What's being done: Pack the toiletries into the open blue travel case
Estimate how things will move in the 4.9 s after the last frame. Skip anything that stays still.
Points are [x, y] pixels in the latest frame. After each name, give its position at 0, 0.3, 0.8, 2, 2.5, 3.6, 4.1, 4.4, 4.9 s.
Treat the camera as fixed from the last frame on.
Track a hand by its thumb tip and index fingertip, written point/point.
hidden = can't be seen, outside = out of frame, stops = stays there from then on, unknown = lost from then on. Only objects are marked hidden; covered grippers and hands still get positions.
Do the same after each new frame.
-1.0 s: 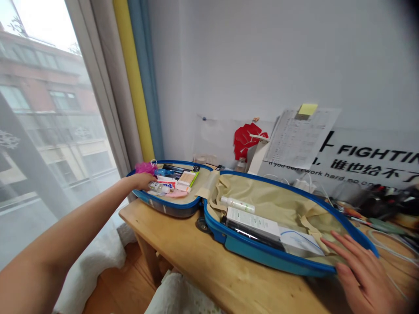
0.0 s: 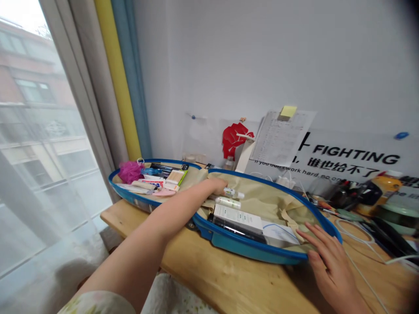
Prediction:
pack of cotton swabs: [175, 177] [175, 177] [175, 177] [195, 162] [267, 209] [287, 234] [286, 234] stops
right hand: [309, 250]/[297, 233] [309, 250]/[296, 233] [309, 251]/[297, 233] [309, 249]/[295, 233] [308, 249]/[295, 233] [307, 264]/[305, 239] stops

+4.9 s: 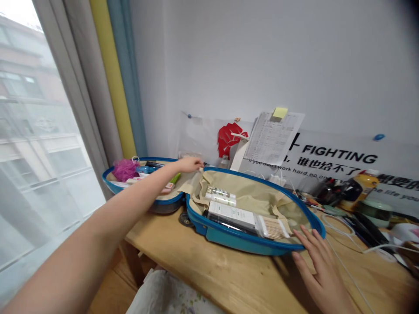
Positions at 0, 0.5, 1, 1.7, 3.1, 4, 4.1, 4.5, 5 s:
small white and orange packet: [167, 185] [168, 185] [204, 162] [223, 188] stops
slim pink and green packet: [173, 177] [173, 177] [173, 177] [173, 177] [179, 171] [235, 203] [234, 206] stops
left hand: [201, 167]/[202, 169] [163, 187]/[169, 184] [201, 165]/[203, 159] [216, 187]/[220, 187] [179, 178]/[175, 176] [229, 205]/[230, 202] [228, 207]/[229, 204] stops

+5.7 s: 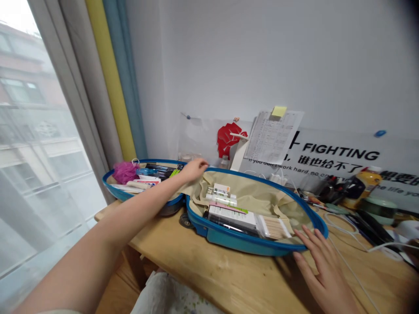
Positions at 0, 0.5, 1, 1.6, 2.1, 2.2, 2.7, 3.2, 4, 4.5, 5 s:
slim pink and green packet: [174, 174] [174, 174] [175, 174] [176, 172] [205, 168] [219, 178] [237, 213] [236, 214] [235, 213] stops
left hand: [206, 167]/[207, 166] [177, 181]/[173, 179] [179, 185]/[172, 183] [174, 179]/[172, 178] [202, 173]/[201, 168] [213, 183]/[215, 177] [227, 210]/[230, 205] [225, 216]/[229, 208] [230, 215]/[230, 206] [225, 186]/[226, 177] [173, 183]/[168, 181]

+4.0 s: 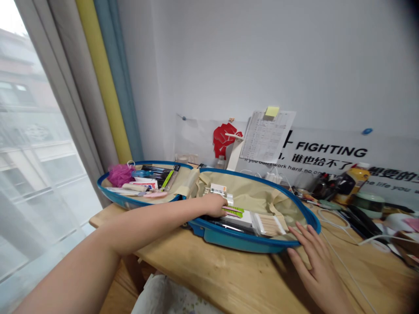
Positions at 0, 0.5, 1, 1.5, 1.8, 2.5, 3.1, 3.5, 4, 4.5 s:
slim pink and green packet: [167, 180] [167, 180] [167, 180] [171, 173] [179, 163] [229, 214] [228, 216] [228, 216] stops
left hand: [226, 215]/[226, 206] [221, 186]/[222, 176] [169, 184]/[164, 182] [171, 179]/[168, 180] [177, 164]/[180, 167] [222, 214]/[225, 208] [222, 217]/[223, 211] [223, 215]/[224, 210] [159, 162]/[161, 162] [140, 175]/[144, 169]

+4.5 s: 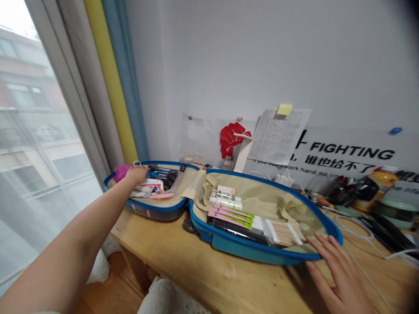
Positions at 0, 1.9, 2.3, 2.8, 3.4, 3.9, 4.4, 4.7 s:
toothpaste tube: [153, 185] [153, 185] [153, 185] [153, 185] [156, 185] [157, 171] [249, 171] [267, 191]
left hand: [145, 176]/[150, 170] [269, 212]/[269, 211] [250, 179]/[252, 178] [150, 183]/[154, 181] [153, 185]/[153, 184] [157, 167]/[154, 166] [244, 169]/[246, 166] [264, 190]/[268, 188]

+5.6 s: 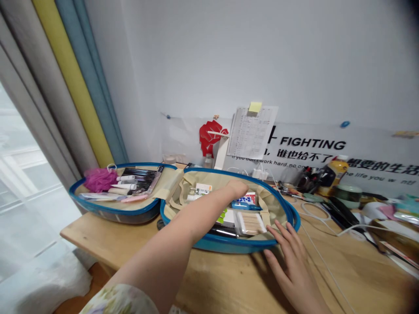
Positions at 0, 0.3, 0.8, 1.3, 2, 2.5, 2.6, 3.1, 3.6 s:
round pink puff: [135, 197] [135, 197] [135, 197] [135, 199] [134, 185] [197, 196] [207, 213] [203, 215] [206, 218]
left hand: [243, 196]/[244, 196] [243, 193]/[245, 193] [147, 176]/[158, 169] [123, 206]/[141, 194] [133, 182]/[137, 184] [196, 206]/[200, 196] [207, 215]/[204, 208] [201, 222]/[208, 198] [205, 227]/[210, 208]

